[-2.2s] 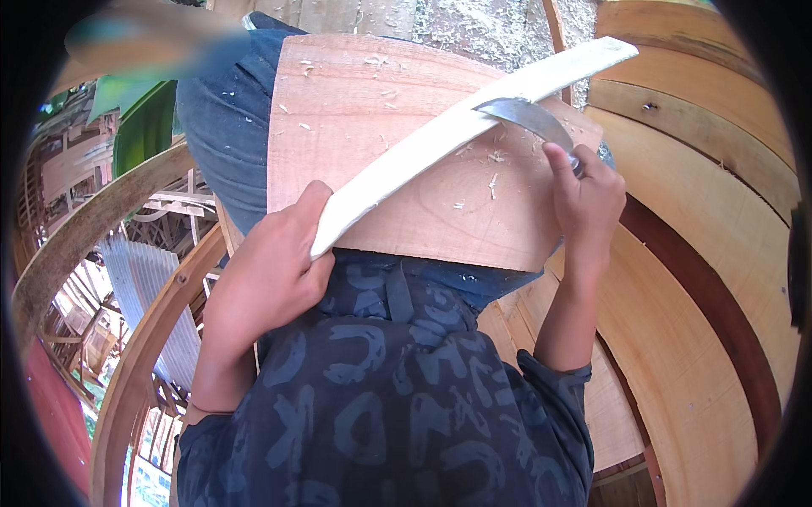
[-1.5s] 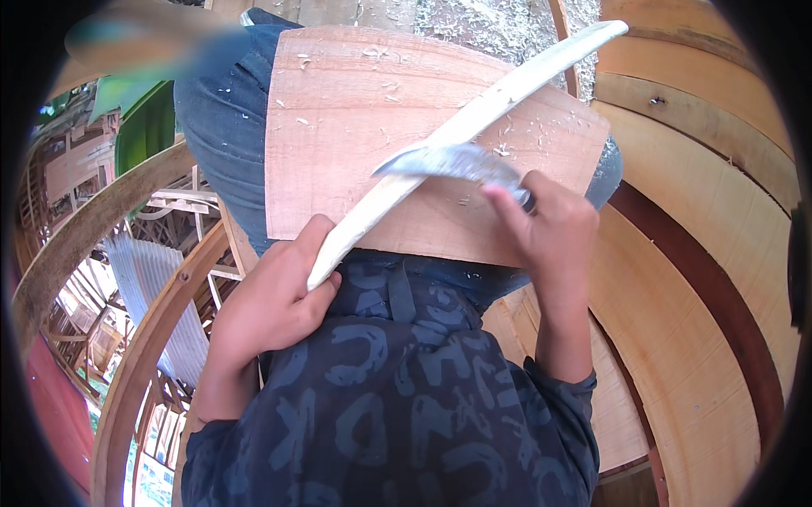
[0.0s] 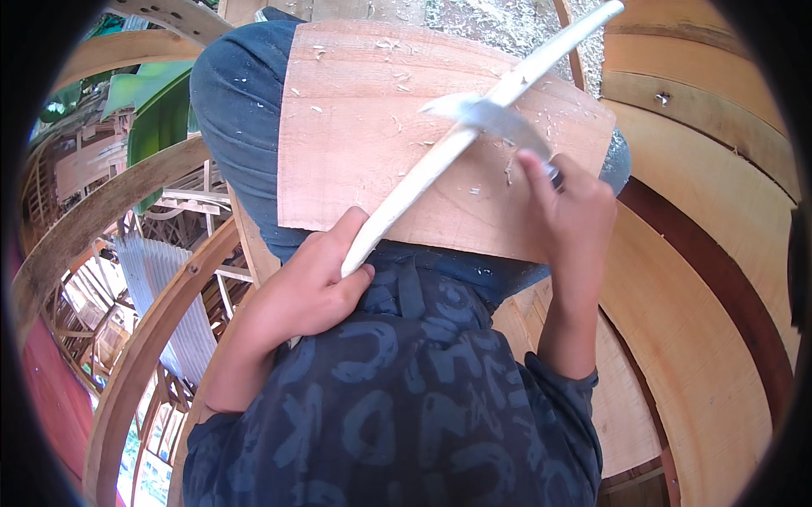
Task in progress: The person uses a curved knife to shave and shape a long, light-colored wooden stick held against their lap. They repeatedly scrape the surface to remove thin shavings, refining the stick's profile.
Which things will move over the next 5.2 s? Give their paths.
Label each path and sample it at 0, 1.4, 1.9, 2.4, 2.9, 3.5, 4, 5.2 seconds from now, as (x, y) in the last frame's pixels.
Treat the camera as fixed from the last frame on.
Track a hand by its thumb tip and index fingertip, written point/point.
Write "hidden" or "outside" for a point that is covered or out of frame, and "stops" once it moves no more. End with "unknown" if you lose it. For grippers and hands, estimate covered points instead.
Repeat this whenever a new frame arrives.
long pale wooden stick: (463, 131) (467, 136) (471, 122) (468, 117) (470, 101) (477, 103) (481, 108) (485, 115)
curved metal knife: (505, 124) (455, 154) (470, 146) (441, 153) (448, 152) (480, 144) (558, 135) (569, 158)
left hand: (365, 270)/(371, 242) (353, 278)/(363, 247) (348, 274)/(356, 250) (348, 272)/(342, 243) (312, 215)/(306, 179) (321, 214)/(313, 181) (326, 222)/(322, 180) (321, 217)/(334, 156)
right hand: (490, 167)/(538, 192) (494, 163)/(542, 186) (491, 176)/(539, 191) (463, 184)/(499, 196) (473, 201)/(492, 197) (508, 196)/(517, 201) (549, 188)/(559, 190) (560, 212)/(572, 206)

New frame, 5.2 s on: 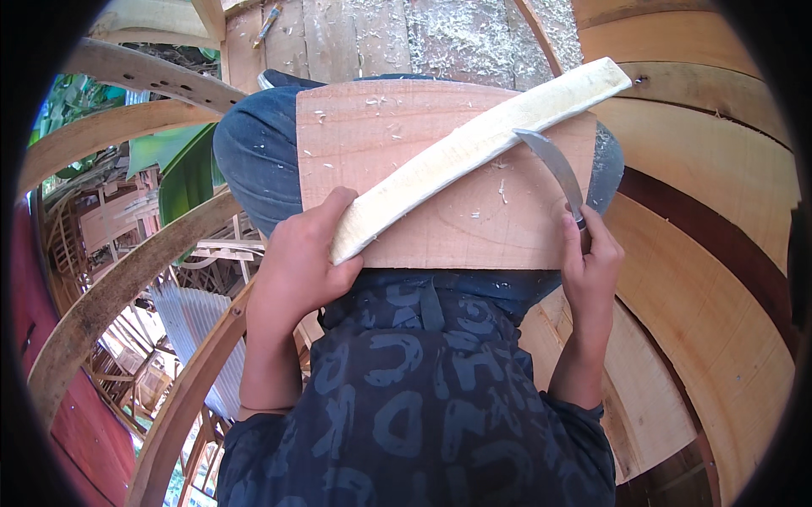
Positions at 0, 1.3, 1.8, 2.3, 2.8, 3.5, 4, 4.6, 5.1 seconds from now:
long pale wooden stick: (473, 143) (457, 160) (461, 160) (461, 161) (455, 161) (449, 159) stops
curved metal knife: (558, 165) (577, 178) (460, 208) (476, 202) (493, 200) (564, 149) (437, 203) (606, 146) (472, 173)
left hand: (347, 256)/(350, 202) (351, 283)/(358, 235) (362, 283)/(364, 235) (366, 282)/(368, 230) (352, 285)/(361, 238) (342, 291)/(357, 248) (337, 290)/(359, 244) (329, 298)/(347, 258) (333, 291)/(351, 255)
right hand: (558, 218)/(571, 209) (581, 226)/(587, 222) (493, 241)/(505, 231) (507, 236)/(518, 227) (517, 241)/(527, 233) (568, 198)/(576, 197) (470, 235)/(485, 223) (601, 190)/(604, 190) (513, 203)/(525, 195)

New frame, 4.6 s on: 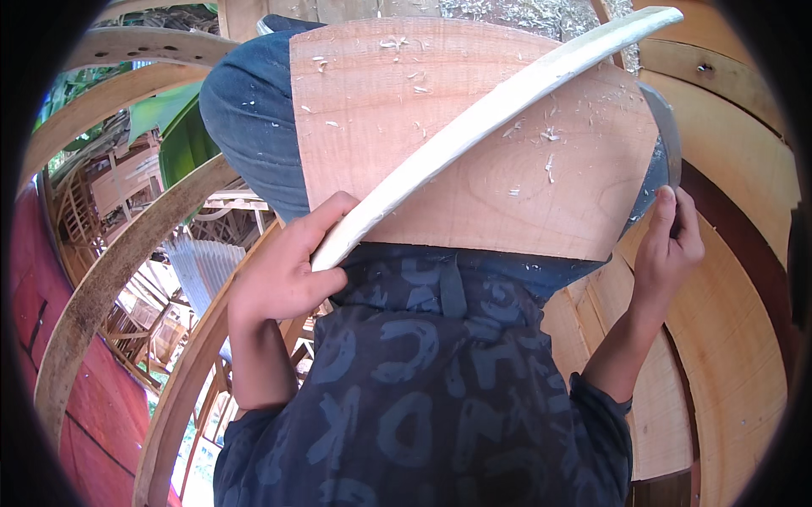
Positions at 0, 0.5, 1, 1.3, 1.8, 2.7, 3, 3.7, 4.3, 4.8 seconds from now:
curved metal knife: (667, 134) (513, 139) (488, 167) (518, 156) (504, 159) (542, 147) (497, 148) (523, 125) (648, 86) (663, 90)
left hand: (334, 276)/(358, 230) (339, 269)/(361, 226) (351, 271)/(370, 215) (353, 272)/(372, 215) (351, 270)/(371, 216) (336, 273)/(363, 226) (331, 271)/(361, 227) (331, 272)/(364, 227) (331, 277)/(358, 231) (338, 273)/(364, 227)
right hand: (657, 184)/(658, 183) (559, 182)/(572, 174) (530, 213)/(547, 202) (551, 202)/(566, 191) (535, 212)/(551, 200) (559, 201)/(571, 194) (536, 191)/(553, 180) (553, 178)/(571, 168) (644, 145)/(644, 146) (652, 149)/(654, 150)

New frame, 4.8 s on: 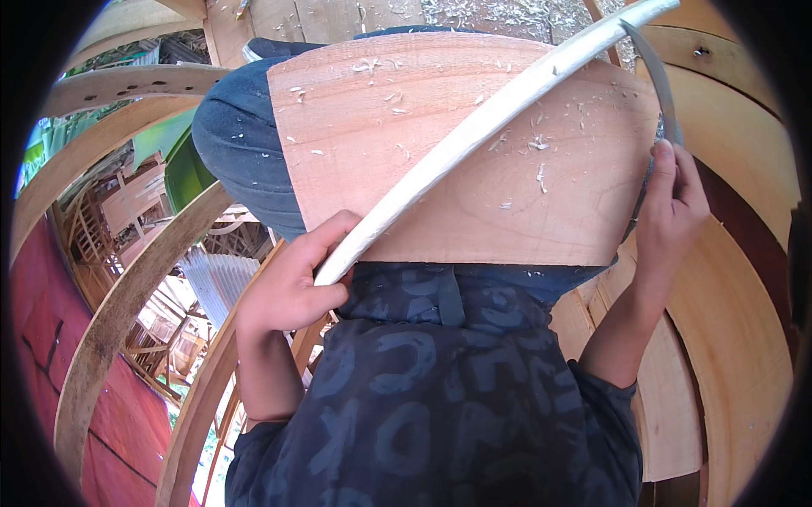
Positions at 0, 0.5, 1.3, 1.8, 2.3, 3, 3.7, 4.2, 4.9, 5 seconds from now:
long pale wooden stick: (480, 124) (480, 125) (472, 121) (475, 126) (484, 129) (479, 135) (497, 140) (506, 143) (497, 151) (497, 141)
curved metal knife: (660, 81) (661, 79) (617, 98) (539, 117) (510, 152) (601, 110) (626, 114) (603, 149) (686, 135) (549, 170)
left hand: (339, 292)/(363, 245) (343, 291)/(365, 242) (337, 287)/(366, 248) (345, 289)/(371, 236) (349, 288)/(369, 240) (361, 288)/(376, 236) (371, 289)/(376, 240) (376, 288)/(378, 238) stops
right hand: (652, 146)/(655, 147) (656, 140)/(656, 142) (608, 170)/(622, 163) (581, 168)/(593, 159) (545, 205)/(559, 195) (600, 180)/(608, 185) (634, 182)/(638, 179) (616, 203)/(622, 204) (663, 187)/(663, 190) (598, 213)/(606, 212)

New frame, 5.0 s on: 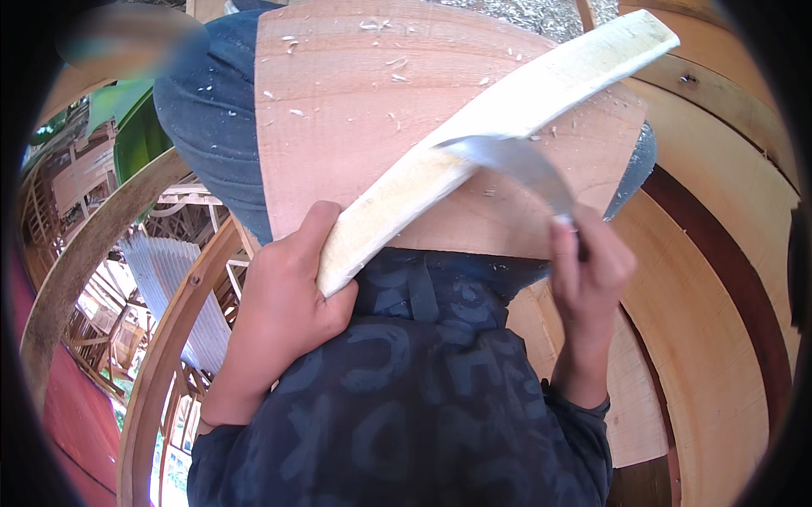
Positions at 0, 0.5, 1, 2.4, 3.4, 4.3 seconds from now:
long pale wooden stick: (480, 129) (481, 123) (485, 124) (477, 130) (461, 132) (447, 171)
curved metal knife: (525, 164) (557, 144) (474, 166) (663, 106) (663, 108) (572, 108)
left hand: (340, 274)/(338, 223) (340, 274)/(338, 213) (341, 273)/(341, 210) (338, 276)/(344, 222) (312, 305)/(344, 259) (328, 323)/(366, 299)
right hand: (572, 210)/(579, 210) (559, 198)/(573, 203) (523, 201)/(544, 205) (647, 147)/(639, 174) (653, 147)/(645, 166) (580, 168)/(590, 184)

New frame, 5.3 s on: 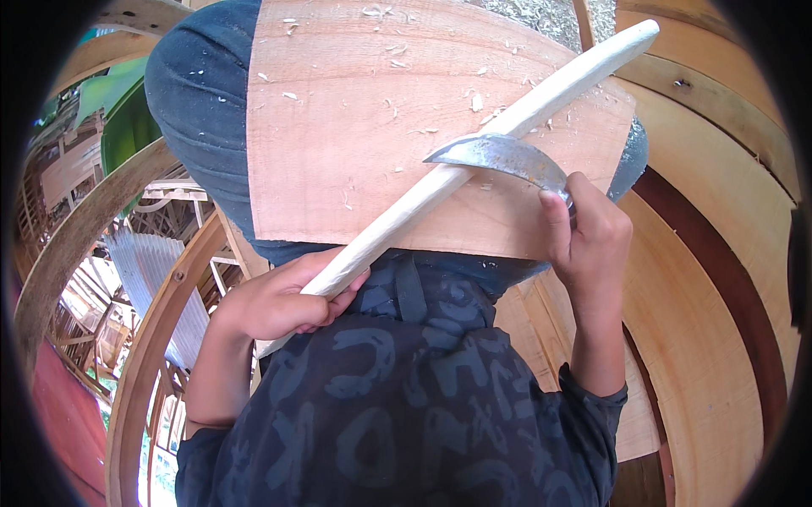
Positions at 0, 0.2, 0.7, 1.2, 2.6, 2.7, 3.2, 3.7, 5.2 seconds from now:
long pale wooden stick: (454, 171) (463, 169) (459, 170) (461, 174) (456, 183) (455, 179) (454, 194) stops
curved metal knife: (510, 156) (645, 113) (636, 99) (542, 135) (687, 112) (624, 120) (679, 124) (565, 145) (611, 141)
right hand: (561, 182)/(576, 199) (639, 159)/(638, 182) (623, 149)/(625, 171) (576, 155)/(595, 178) (663, 135)/(660, 175) (620, 160)/(629, 195) (660, 154)/(661, 192) (576, 169)/(605, 193) (621, 170)/(631, 201)

